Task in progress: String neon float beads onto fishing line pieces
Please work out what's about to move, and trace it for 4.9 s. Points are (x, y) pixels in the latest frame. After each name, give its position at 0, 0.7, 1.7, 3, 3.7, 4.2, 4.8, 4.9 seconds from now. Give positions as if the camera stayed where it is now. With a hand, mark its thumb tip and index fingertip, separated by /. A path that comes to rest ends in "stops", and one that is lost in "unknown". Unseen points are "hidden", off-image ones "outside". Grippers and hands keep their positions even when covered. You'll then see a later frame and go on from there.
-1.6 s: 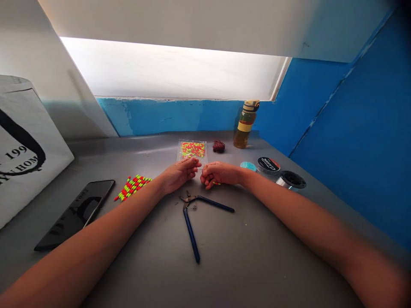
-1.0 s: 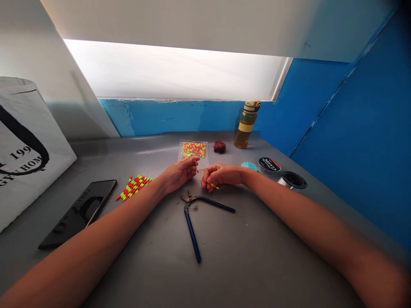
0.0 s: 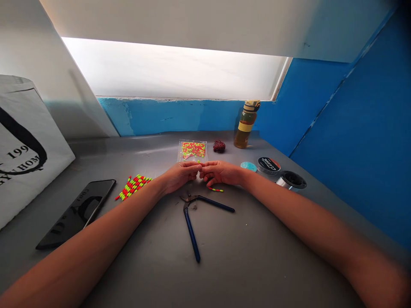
fishing line piece with neon red and green beads: (217, 190) (214, 188) (209, 189) (223, 190) (215, 186) (213, 186) (208, 194) (208, 194)
left hand: (203, 167)/(207, 169) (196, 160)/(198, 159) (196, 160)/(200, 158) (201, 166)/(204, 168) (198, 160)/(198, 161) stops
right hand: (203, 171)/(199, 171) (204, 176)/(203, 181) (202, 172)/(201, 183) (202, 170)/(204, 174) (203, 173)/(203, 178) (206, 180)/(206, 183) (205, 184)/(203, 188) (204, 182)/(202, 185)

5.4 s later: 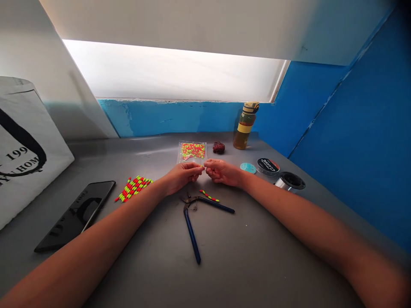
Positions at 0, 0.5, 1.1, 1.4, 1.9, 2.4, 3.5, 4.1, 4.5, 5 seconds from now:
fishing line piece with neon red and green beads: (209, 197) (209, 197) (212, 198) (213, 198) (213, 198) (213, 198) (213, 194) (213, 191) (214, 187) (213, 186)
right hand: (205, 165)/(208, 167) (205, 166)/(206, 168) (206, 163)/(208, 163) (205, 162)/(203, 164) (204, 167)/(204, 167) (206, 166)/(207, 165) (208, 164)/(212, 164) (210, 157)/(211, 159) (213, 153)/(211, 151) (213, 171)/(204, 166)

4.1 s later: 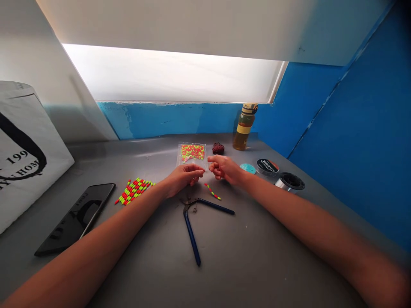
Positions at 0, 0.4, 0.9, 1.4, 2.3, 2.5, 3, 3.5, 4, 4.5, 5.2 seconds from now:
right hand: (209, 158)/(210, 161) (212, 155)/(210, 153) (212, 172)/(203, 168) (207, 170)/(206, 173) (211, 160)/(211, 164) (211, 159)/(211, 163) (211, 157)/(209, 154) (211, 155)/(208, 156) (207, 170)/(209, 175) (211, 164)/(218, 168) (212, 161)/(216, 166)

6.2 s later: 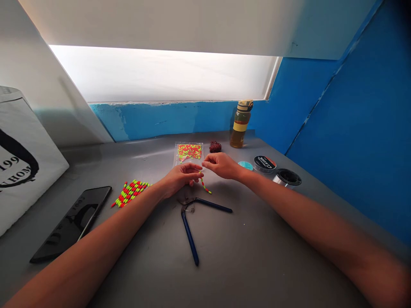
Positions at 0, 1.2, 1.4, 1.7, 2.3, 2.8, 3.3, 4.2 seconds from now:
left hand: (202, 176)/(202, 171) (201, 169)/(204, 173) (201, 169)/(204, 173) (203, 173)/(206, 176) (201, 170)/(201, 174) (203, 172)/(204, 175) (203, 174)/(204, 169) (197, 167)/(195, 171)
right hand: (203, 163)/(207, 169) (204, 162)/(206, 164) (204, 162)/(206, 167) (206, 154)/(208, 158) (207, 156)/(207, 158) (201, 160)/(199, 159) (201, 160)/(198, 157) (201, 169)/(198, 167)

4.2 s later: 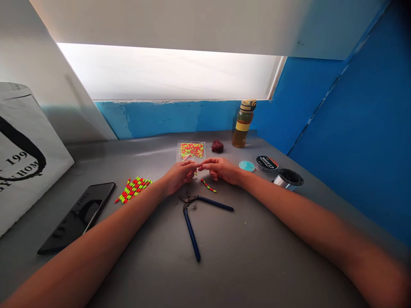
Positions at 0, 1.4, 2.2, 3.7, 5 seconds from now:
left hand: (200, 165)/(197, 170) (202, 167)/(199, 170) (203, 167)/(200, 171) (202, 167)/(201, 166) (200, 177)/(203, 176)

